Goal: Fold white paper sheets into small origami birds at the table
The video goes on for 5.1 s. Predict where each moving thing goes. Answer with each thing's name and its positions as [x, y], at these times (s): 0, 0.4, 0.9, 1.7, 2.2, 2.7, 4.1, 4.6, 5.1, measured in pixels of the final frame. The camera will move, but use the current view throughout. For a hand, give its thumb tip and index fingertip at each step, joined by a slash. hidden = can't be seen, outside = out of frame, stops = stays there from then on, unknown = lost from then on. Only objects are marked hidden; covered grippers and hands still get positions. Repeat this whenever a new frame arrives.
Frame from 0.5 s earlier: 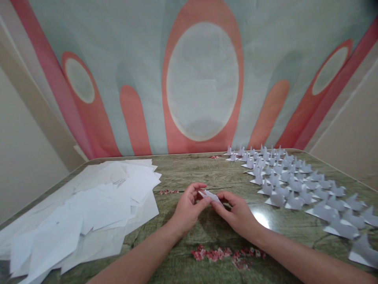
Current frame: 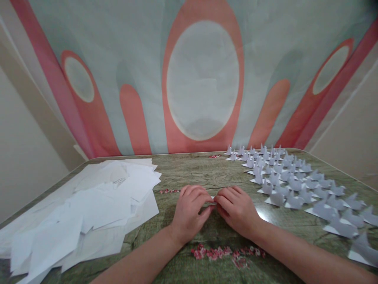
left hand: [213, 206]/[215, 203] [210, 203]/[211, 200] [210, 206]/[211, 207] [207, 208]/[209, 210] [205, 202]/[206, 206] [206, 201]/[205, 204] [206, 200]/[204, 199] stops

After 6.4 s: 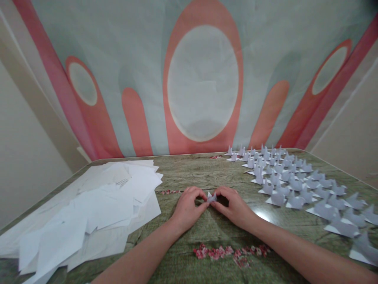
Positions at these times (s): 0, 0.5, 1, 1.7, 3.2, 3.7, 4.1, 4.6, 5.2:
left hand: [208, 203]/[207, 202] [210, 207]/[210, 196] [213, 207]/[212, 204] [211, 202]/[207, 207] [213, 205]/[213, 196] [209, 201]/[210, 199] [208, 204]/[208, 204] [209, 205]/[209, 205] [212, 214]/[208, 204]
right hand: [213, 203]/[213, 201] [213, 204]/[212, 194] [213, 202]/[215, 208] [213, 203]/[216, 207] [215, 199]/[215, 202] [214, 200]/[214, 202] stops

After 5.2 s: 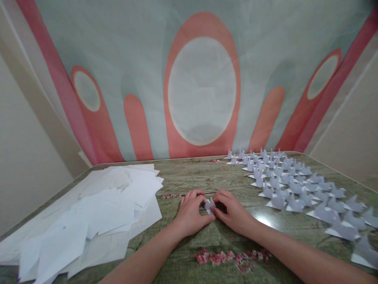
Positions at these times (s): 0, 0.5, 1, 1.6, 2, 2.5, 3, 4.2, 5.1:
left hand: [213, 218]/[209, 208] [211, 210]/[211, 210] [214, 208]/[213, 210] [212, 206]/[213, 209] [212, 205]/[212, 210] [209, 200]/[208, 205] [211, 203]/[211, 205] [210, 201]/[209, 204] [208, 205]/[208, 207]

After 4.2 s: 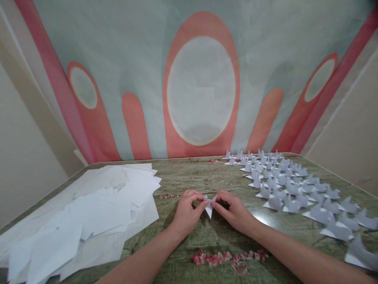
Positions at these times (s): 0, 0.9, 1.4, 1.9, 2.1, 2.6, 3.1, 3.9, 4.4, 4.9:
white origami bird: [209, 205] [210, 207] [209, 206] [209, 206] [209, 206] [210, 205] [210, 204] [210, 205] [210, 203] [227, 170]
left hand: [208, 202]/[207, 204] [206, 205]/[206, 207] [205, 207]/[206, 204] [205, 209]/[205, 203] [205, 209]/[204, 204] [207, 210]/[204, 206] [208, 211]/[207, 207] [204, 206]/[203, 202] [204, 204]/[204, 202] [201, 201]/[203, 201]
right hand: [213, 203]/[216, 208] [215, 205]/[215, 209] [214, 206]/[213, 205] [215, 205]/[213, 205] [215, 204]/[213, 206] [216, 204]/[219, 206] [217, 205]/[211, 205] [213, 211]/[216, 207] [214, 206]/[218, 209] [231, 172]/[234, 176]

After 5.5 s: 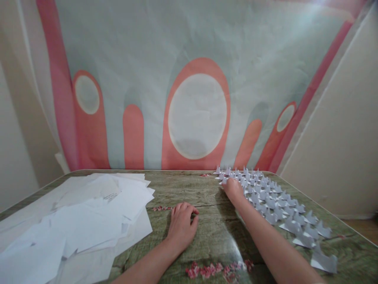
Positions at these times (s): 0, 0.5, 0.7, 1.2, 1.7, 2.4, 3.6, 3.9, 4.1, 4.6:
small white paper square: hidden hidden hidden hidden hidden [98, 242] [200, 233] [201, 234] [200, 233] [198, 231]
left hand: [195, 217]/[198, 215] [197, 220]/[200, 215] [196, 218]/[198, 212] [119, 244]/[127, 230] [101, 256]/[110, 228] [81, 257]/[105, 243] [196, 248]/[199, 249] [194, 242]/[197, 235] [192, 241]/[197, 230] [192, 242]/[198, 235]
right hand: [223, 186]/[226, 182] [208, 234]/[208, 239] [206, 237]/[208, 244] [205, 240]/[210, 248] [204, 241]/[211, 248] [204, 241]/[211, 248] [210, 250]/[206, 245] [210, 234]/[211, 242] [208, 230]/[209, 238] [205, 226]/[206, 231]

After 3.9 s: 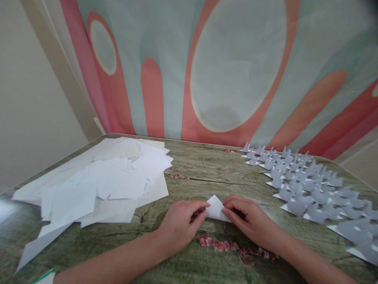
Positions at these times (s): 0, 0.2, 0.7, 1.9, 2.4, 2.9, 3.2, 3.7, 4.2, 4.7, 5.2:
small white paper square: [216, 209] [215, 208] [212, 205] [211, 203] stops
left hand: [207, 214]/[211, 208] [205, 213]/[212, 204] [205, 213]/[213, 208] [202, 213]/[209, 205] [204, 213]/[209, 206] [203, 214]/[208, 205] [203, 213]/[209, 206] [207, 218]/[209, 207] [208, 221]/[210, 204] [210, 226]/[210, 206] [211, 227]/[210, 205]
right hand: [226, 211]/[226, 219] [225, 207]/[224, 214] [221, 202]/[222, 206] [224, 205]/[220, 205] [224, 205]/[218, 205] [224, 205]/[218, 206] [223, 204]/[218, 206] [219, 215]/[212, 208] [218, 218]/[209, 205] [215, 224]/[209, 208] [216, 229]/[211, 212]

